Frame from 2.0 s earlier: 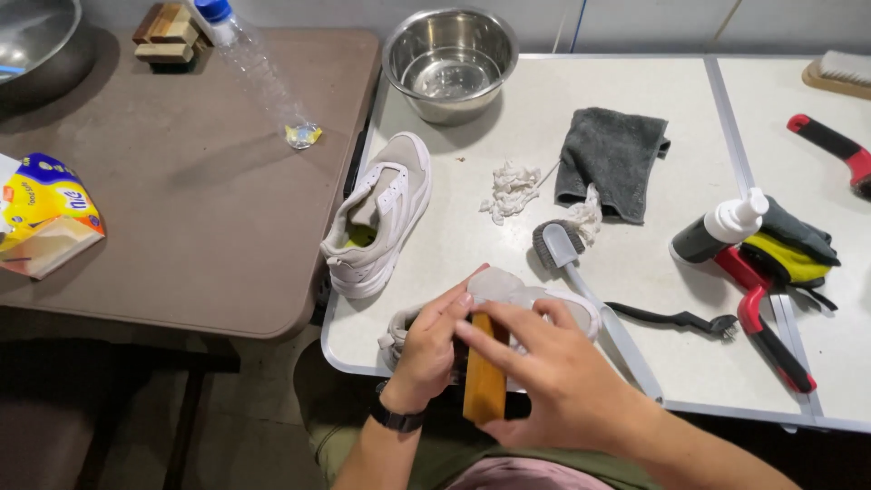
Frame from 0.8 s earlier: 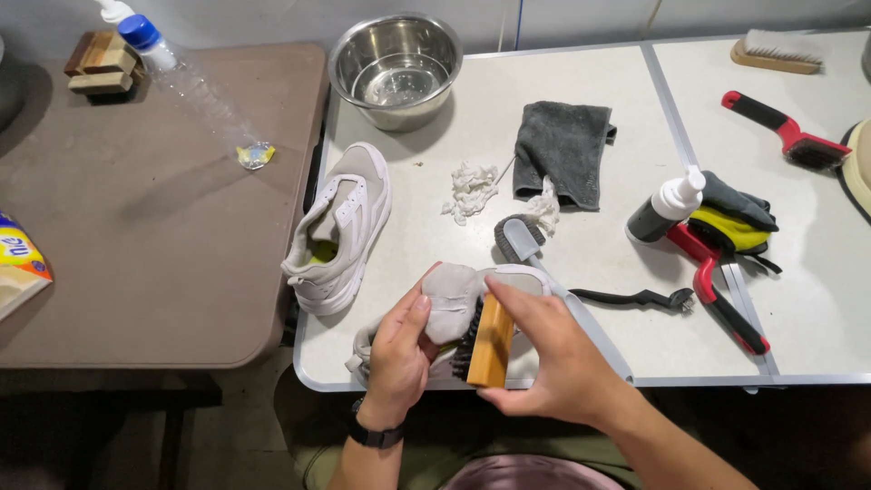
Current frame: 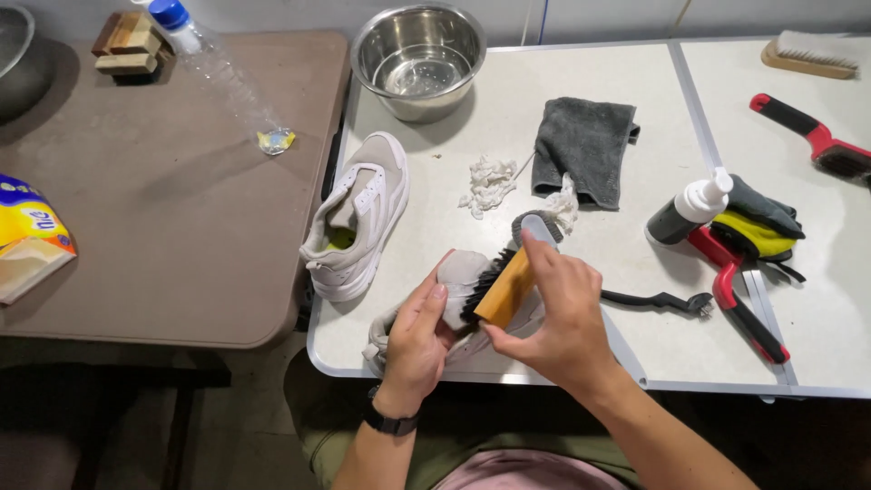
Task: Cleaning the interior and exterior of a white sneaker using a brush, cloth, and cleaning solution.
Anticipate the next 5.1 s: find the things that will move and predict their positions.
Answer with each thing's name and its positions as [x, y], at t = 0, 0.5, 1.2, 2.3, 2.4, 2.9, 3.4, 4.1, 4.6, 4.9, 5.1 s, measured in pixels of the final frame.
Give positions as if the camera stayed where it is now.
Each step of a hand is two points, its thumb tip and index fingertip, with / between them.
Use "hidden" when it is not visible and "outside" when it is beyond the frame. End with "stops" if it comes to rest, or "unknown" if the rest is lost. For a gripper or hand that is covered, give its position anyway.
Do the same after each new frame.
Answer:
white sneaker: [460, 313] [452, 308] [459, 316] [457, 332] stops
wooden brush with black bristles: [502, 287] [471, 317] [478, 287] [485, 314] [501, 265] [483, 273] [479, 287] [495, 281] [492, 293] [512, 288] [509, 324]
left hand: [439, 287]/[451, 255] [440, 285]/[459, 261] [434, 282]/[457, 257] [457, 301]/[478, 276] [463, 304]/[482, 278] [459, 306]/[480, 281] [463, 304]/[481, 284] [447, 289]/[461, 303] [446, 288]/[441, 301] [441, 289]/[437, 293] [440, 287]/[437, 275]
right hand: [479, 343]/[517, 242] [463, 362]/[475, 266] [464, 341]/[486, 244] [498, 360]/[455, 263] [507, 326]/[476, 220] [490, 325]/[463, 207] [480, 325]/[458, 202] [499, 330]/[473, 215] [497, 339]/[470, 236] [514, 345]/[509, 236] [515, 369]/[510, 252]

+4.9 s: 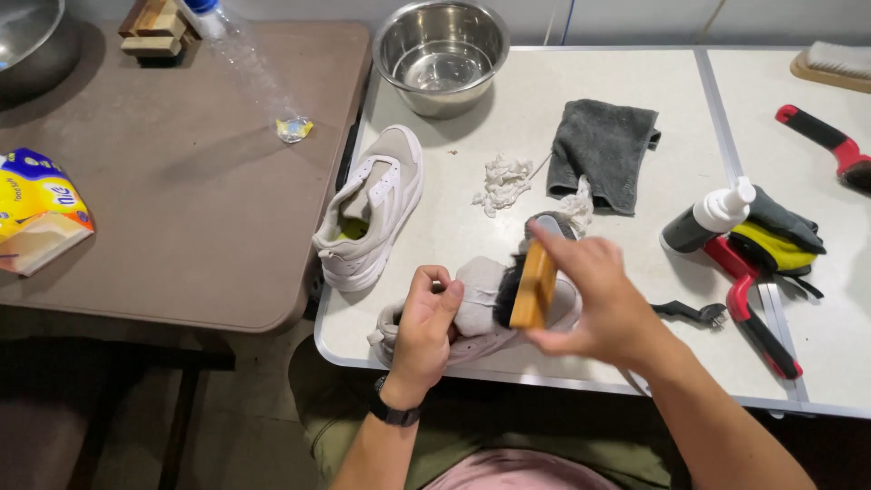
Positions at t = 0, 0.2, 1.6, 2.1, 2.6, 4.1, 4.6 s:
white sneaker: [472, 318] [472, 323] [478, 315] [471, 314] [462, 312] [461, 283] [454, 295]
wooden brush with black bristles: [528, 286] [523, 321] [544, 274] [519, 295] [490, 302] [474, 293] [497, 245]
left hand: [456, 282]/[451, 286] [456, 280]/[453, 268] [465, 268]/[487, 265] [459, 276]/[486, 265] [453, 271]/[488, 272] [431, 269]/[464, 244] [432, 272]/[464, 247]
right hand: [526, 343]/[529, 233] [525, 367]/[528, 249] [539, 327]/[533, 220] [513, 328]/[535, 215] [484, 337]/[514, 219] [465, 321]/[513, 202] [471, 279]/[532, 178]

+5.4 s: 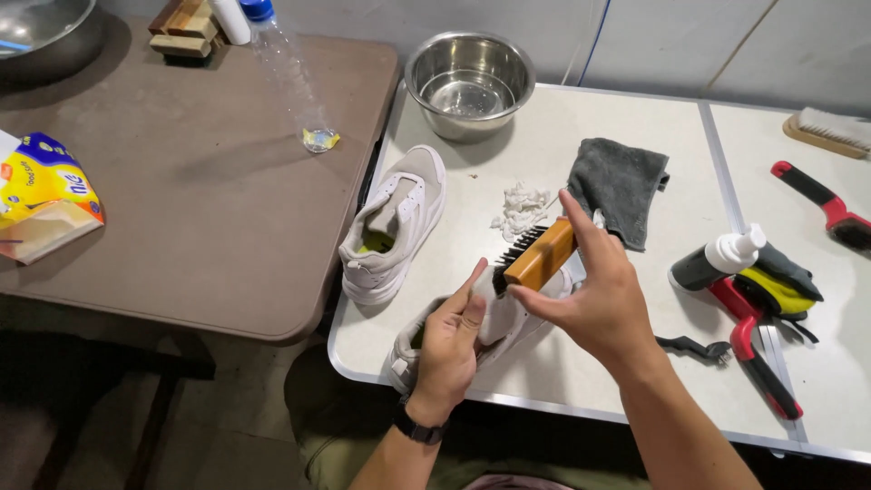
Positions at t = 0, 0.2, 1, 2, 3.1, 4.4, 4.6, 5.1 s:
white sneaker: [487, 320] [475, 324] [487, 325] [478, 332] [492, 338] [489, 325] [475, 308] [486, 307]
wooden brush with black bristles: [538, 255] [517, 274] [537, 261] [528, 323] [600, 306] [557, 334] [512, 372] [539, 355]
left hand: [479, 297]/[485, 262] [503, 327]/[486, 261] [501, 333]/[494, 276] [480, 295]/[499, 275] [479, 298]/[494, 284] [476, 281]/[496, 274] [473, 274]/[494, 268] [474, 278]/[494, 276]
right hand: [514, 291]/[563, 193] [502, 322]/[540, 210] [507, 313]/[545, 200] [504, 366]/[517, 267] [534, 348]/[581, 252] [508, 328]/[547, 223] [494, 376]/[503, 261] [504, 355]/[541, 245]

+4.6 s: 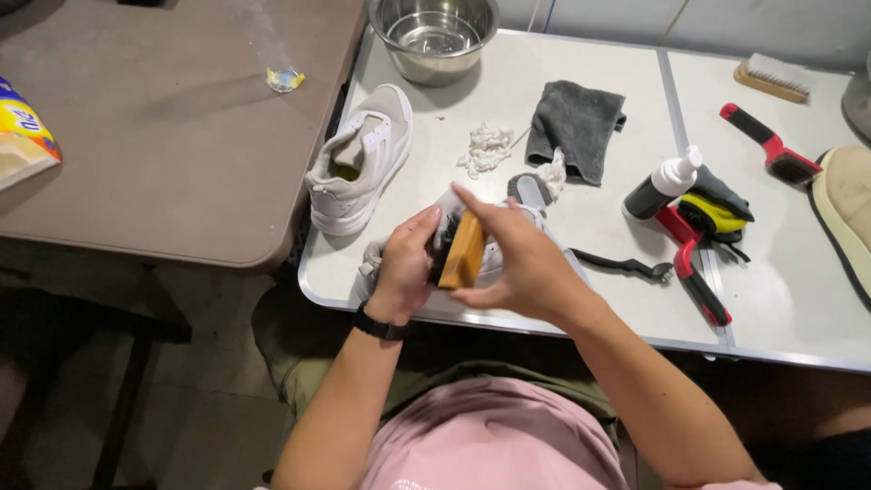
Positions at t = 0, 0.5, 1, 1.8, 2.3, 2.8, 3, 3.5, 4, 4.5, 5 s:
white sneaker: [442, 245] [452, 243] [455, 258] [472, 254] [472, 258] [473, 246] [452, 258] [460, 252] [462, 256] [453, 256] [452, 255]
wooden brush with black bristles: [460, 250] [478, 244] [513, 217] [595, 223] stops
gray and yellow cloth: [716, 204] [716, 204] [716, 204] [716, 204] [720, 213] [453, 261] [469, 241] [562, 204] [463, 235] [482, 218] [472, 245]
left hand: [440, 212]/[461, 208] [441, 215]/[460, 215] [441, 217]/[458, 216] [451, 225]/[470, 221] [453, 226]/[479, 222] [457, 220]/[478, 220] [460, 232]/[480, 232] [448, 223]/[468, 223] [450, 219]/[483, 226] [491, 257]/[493, 250] [469, 230]/[487, 230]
right hand: [458, 300]/[464, 187] [467, 279]/[499, 174] [475, 253]/[518, 158] [588, 232]/[620, 190] [724, 204]/[728, 213] [454, 273]/[463, 220] [471, 233]/[470, 208] [565, 183]/[546, 157] [467, 211]/[467, 217] [497, 184]/[490, 217] [490, 234]/[478, 190]

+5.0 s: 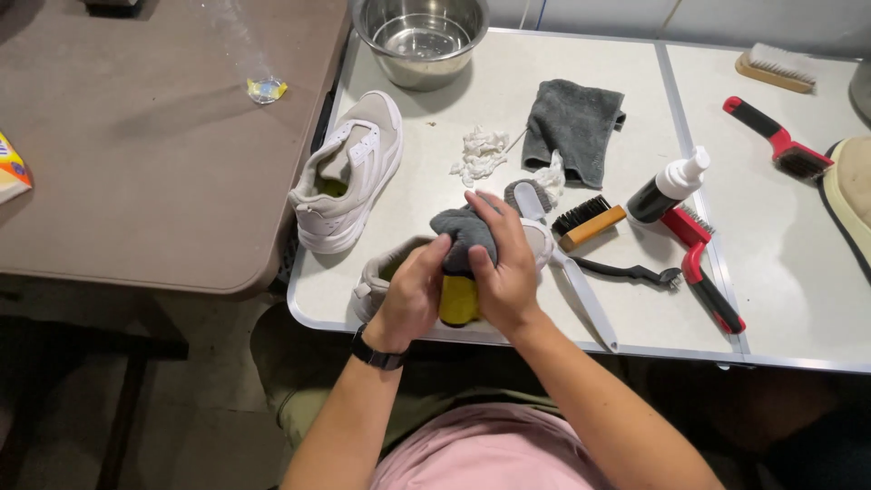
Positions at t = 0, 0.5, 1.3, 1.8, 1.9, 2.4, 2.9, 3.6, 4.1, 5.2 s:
white sneaker: [442, 269] [431, 271] [444, 274] [442, 275] [443, 277] [467, 283] [481, 285] [483, 289] [489, 287] [437, 290]
gray and yellow cloth: [461, 261] [467, 222] [510, 234] [464, 259] [463, 253] [496, 210] [813, 199] [737, 229] stops
left hand: [459, 242]/[478, 240] [499, 269]/[474, 262] [487, 250]/[491, 234] [458, 234]/[473, 264] [461, 233]/[473, 280] [484, 255]/[475, 271] [486, 265]/[476, 276] [486, 275]/[476, 283] [485, 279]/[473, 283] [411, 353]/[362, 319]
right hand: [481, 249]/[466, 198] [488, 203]/[484, 231] [544, 197]/[511, 228] [480, 252]/[477, 195] [464, 237]/[465, 204] [510, 183]/[499, 184] [857, 193]/outside [798, 235]/[789, 229] [808, 238]/[811, 230] unknown

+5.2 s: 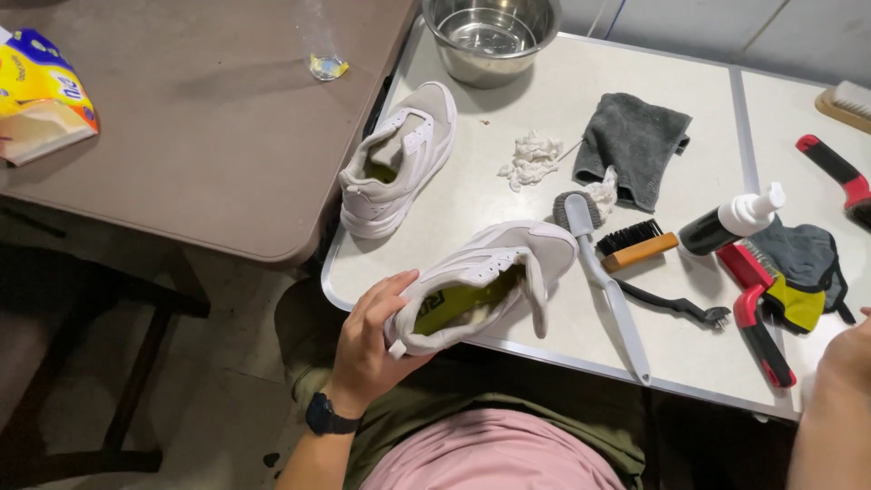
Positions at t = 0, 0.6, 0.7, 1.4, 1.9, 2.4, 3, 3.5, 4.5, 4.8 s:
white sneaker: [479, 286] [469, 274] [469, 274] [493, 279] [498, 281] [502, 287] [503, 284] [504, 287] [507, 285] [496, 277]
long-handled gray brush: [603, 282] [598, 279] [595, 275] [575, 334] [515, 324] [506, 327] [512, 337] [511, 333] [512, 326] [514, 287]
left hand: [444, 345]/[404, 303] [429, 299]/[436, 322] [464, 270]/[476, 263] [472, 269]/[471, 206] [462, 175]/[480, 173] [504, 181]/[517, 190] [501, 187]/[513, 191] stops

